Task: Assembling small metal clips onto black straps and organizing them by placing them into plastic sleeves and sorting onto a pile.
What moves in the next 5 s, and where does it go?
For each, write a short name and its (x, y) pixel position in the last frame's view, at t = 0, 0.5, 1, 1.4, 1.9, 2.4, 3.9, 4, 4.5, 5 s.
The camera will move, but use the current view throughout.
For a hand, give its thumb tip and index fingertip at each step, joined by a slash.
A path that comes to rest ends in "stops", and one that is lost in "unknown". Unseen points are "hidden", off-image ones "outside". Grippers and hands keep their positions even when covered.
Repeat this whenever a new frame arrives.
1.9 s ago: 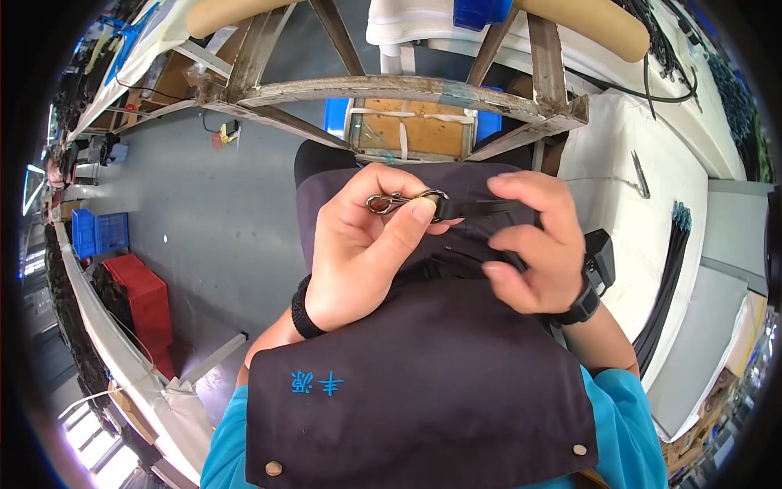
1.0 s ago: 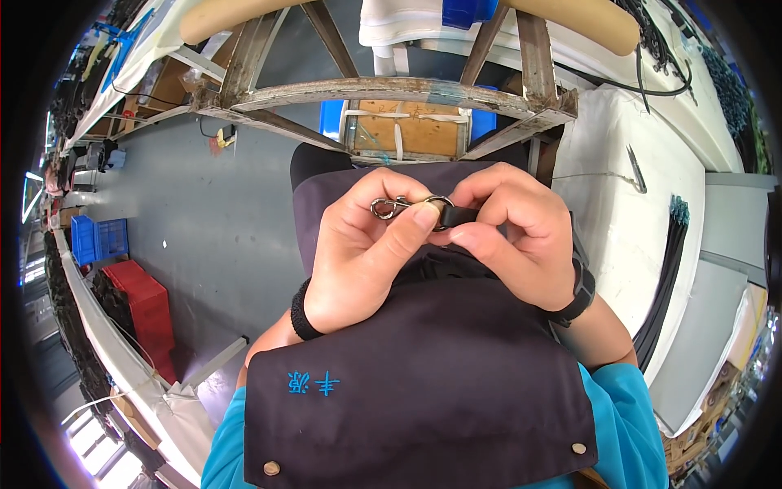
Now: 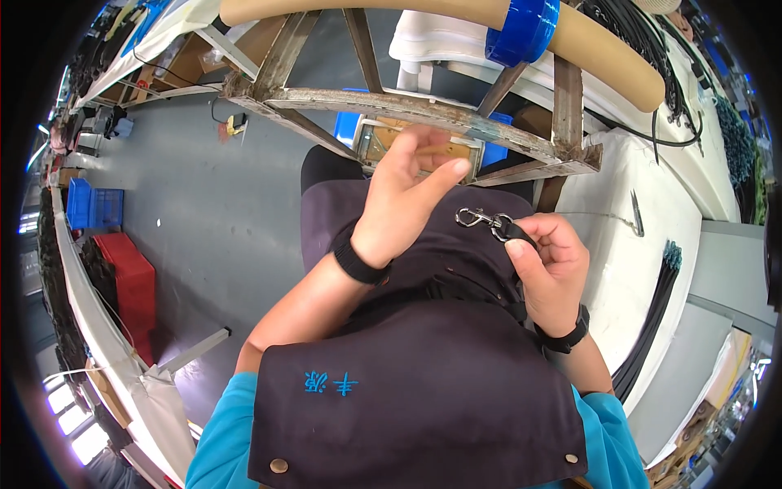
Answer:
black strap with metal snap clip: (506, 229) (487, 206) (473, 204) (477, 204) (483, 231) (481, 241) stops
strip of clear blue plastic film: hidden hidden (461, 226) (468, 215) (477, 200) (482, 190) (479, 176) (483, 177) (477, 173) (480, 180)
left hand: (458, 155)/(447, 131) (462, 219)/(466, 217) (444, 249)/(442, 248) (447, 232)/(462, 224) (465, 231)/(466, 220) (470, 223)/(466, 195) (469, 219)/(471, 196) (469, 223)/(473, 199) (466, 219)/(472, 197) (474, 223)/(476, 202)
right hand: (508, 247)/(515, 228) (491, 227)/(503, 207) (478, 222)/(489, 206) (482, 220)/(490, 204) (480, 241)/(494, 225) (477, 254)/(492, 234) (502, 237)/(511, 237) (502, 237)/(508, 230) (473, 256)/(488, 228) (475, 248)/(491, 246)

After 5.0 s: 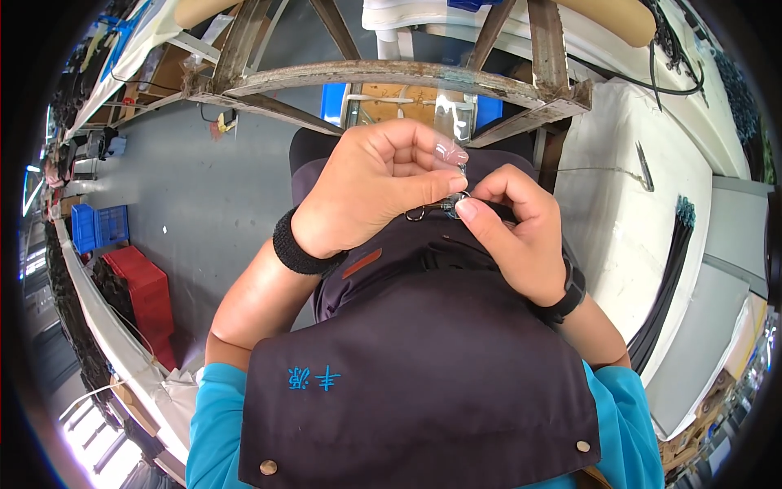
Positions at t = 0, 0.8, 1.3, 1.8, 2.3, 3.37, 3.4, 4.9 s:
black strap with metal snap clip: (459, 207) (458, 204) (464, 198) (466, 198) (465, 199) (474, 196) (474, 195) (466, 181)
strip of clear blue plastic film: (455, 134) (461, 170) (449, 164) (461, 147) (456, 137) (466, 136) (466, 135) (444, 147)
left hand: (453, 183)/(453, 159) (440, 216)/(446, 180) (446, 204)/(452, 180) (447, 167)/(452, 174) (443, 168)/(451, 166) (457, 165)/(459, 167) (457, 162)/(461, 164) (432, 159)/(438, 156)
right hand: (458, 211)/(478, 207) (482, 186)/(478, 213) (463, 216)/(471, 203) (458, 225)/(474, 179) (470, 215)/(477, 189) (473, 211)/(481, 184) (473, 210)/(483, 185) (483, 213)/(497, 165)

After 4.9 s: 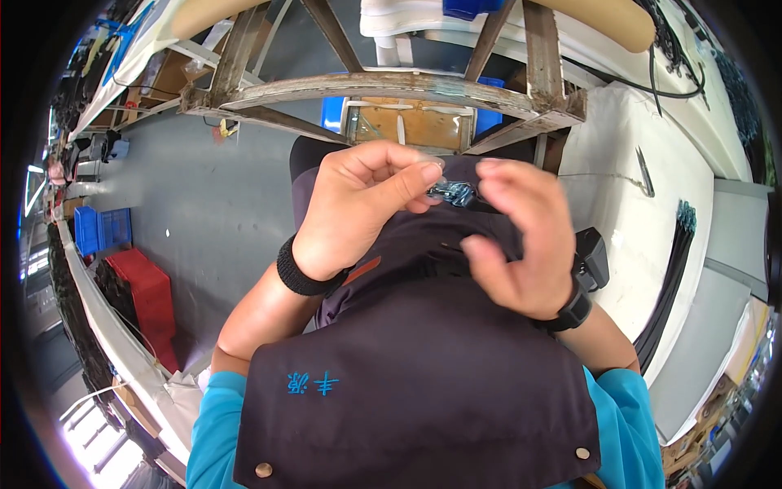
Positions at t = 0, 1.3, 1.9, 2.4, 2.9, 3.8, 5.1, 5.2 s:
black strap with metal snap clip: (462, 193) (456, 192) (453, 202) (465, 210) (464, 214) (450, 205) (473, 255) (477, 255)
metal thread snips: (645, 174) (645, 174) (645, 174) (595, 172) (439, 174) (643, 183) stops
strip of clear blue plastic film: (440, 159) (429, 140) (408, 140) (452, 143) (442, 146) hidden hidden hidden
left hand: (427, 172)/(434, 168) (418, 182)/(422, 163) (415, 188)/(421, 171) (431, 193)/(440, 179) (430, 198)/(440, 184) (415, 188)/(424, 176) (415, 254)/(427, 201) (416, 257)/(430, 200)
right hand: (477, 226)/(491, 179) (457, 211)/(467, 164) (646, 177)/(660, 165) (601, 187)/(590, 180) (457, 171)/(463, 190) (470, 235)/(472, 182) (473, 284)/(479, 230) (479, 283)/(483, 230)

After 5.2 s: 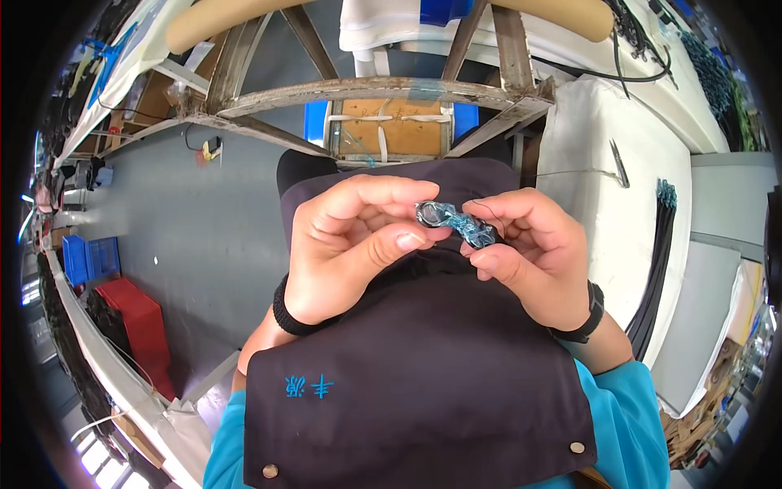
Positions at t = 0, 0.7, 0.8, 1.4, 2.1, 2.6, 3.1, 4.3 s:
black strap with metal snap clip: (470, 229) hidden hidden (657, 222) hidden hidden hidden hidden
black strap with metal snap clip: hidden hidden hidden hidden hidden hidden outside (464, 188)
left hand: (415, 233)/(422, 184) (371, 170)/(385, 157) (382, 166)/(396, 153) unknown

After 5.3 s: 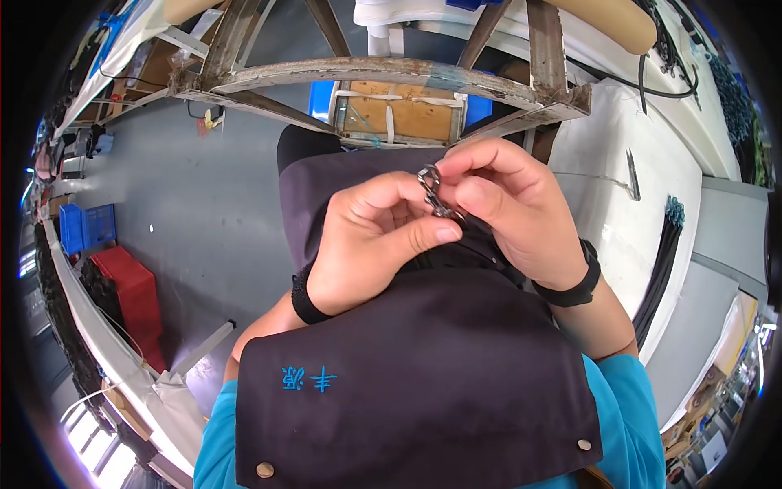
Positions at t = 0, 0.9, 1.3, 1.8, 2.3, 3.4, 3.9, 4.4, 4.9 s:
black strap with metal snap clip: (442, 208) (500, 166) (440, 219) (468, 196) (483, 193) (454, 174) (459, 173) (454, 193) (456, 204)
strip of clear blue plastic film: hidden hidden hidden hidden hidden (435, 191) (438, 187) (436, 206) (448, 172)
left hand: (444, 224)/(439, 206) (469, 236)/(451, 233) (447, 220)/(451, 200) (446, 187)/(431, 179) (422, 183)/(450, 165) (427, 214)/(423, 186) (423, 207)/(425, 201) (429, 240)/(430, 225) (442, 195)/(434, 181)
right hand: (461, 192)/(442, 161) (512, 167)/(483, 164) (457, 242)/(453, 232) (461, 217)/(473, 182) (485, 215)/(494, 179) (460, 192)/(462, 161) (467, 191)/(469, 162) (459, 212)/(459, 178) (453, 218)/(458, 189)

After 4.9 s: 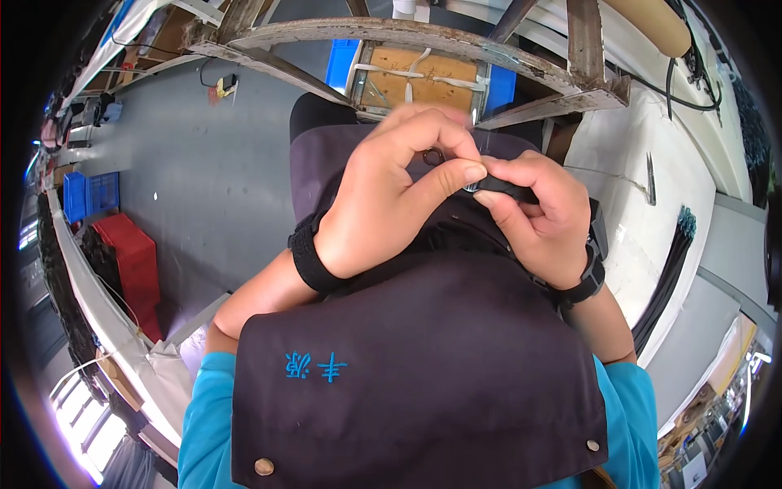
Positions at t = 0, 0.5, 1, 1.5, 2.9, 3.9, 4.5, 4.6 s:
black strap with metal snap clip: (484, 182) (484, 183) (503, 174) (503, 164) (519, 158) (516, 154) (502, 155) (489, 158)
strip of clear blue plastic film: (479, 147) (489, 125) (493, 129) (496, 123) (510, 102) (503, 110) (485, 103) (463, 112)
left hand: (470, 171)/(463, 155) (477, 140)/(473, 122) (486, 156)/(485, 147) (480, 152)/(487, 143) (500, 110)/(507, 109) (482, 108)/(495, 114) (467, 148)/(471, 127) (455, 150)/(460, 132)
right hand: (479, 197)/(488, 166) (483, 203)/(499, 174) (500, 186)/(509, 171) (500, 178)/(515, 144) (521, 168)/(530, 154) (514, 172)/(526, 148) (533, 140)/(508, 159) (554, 163)/(551, 152)

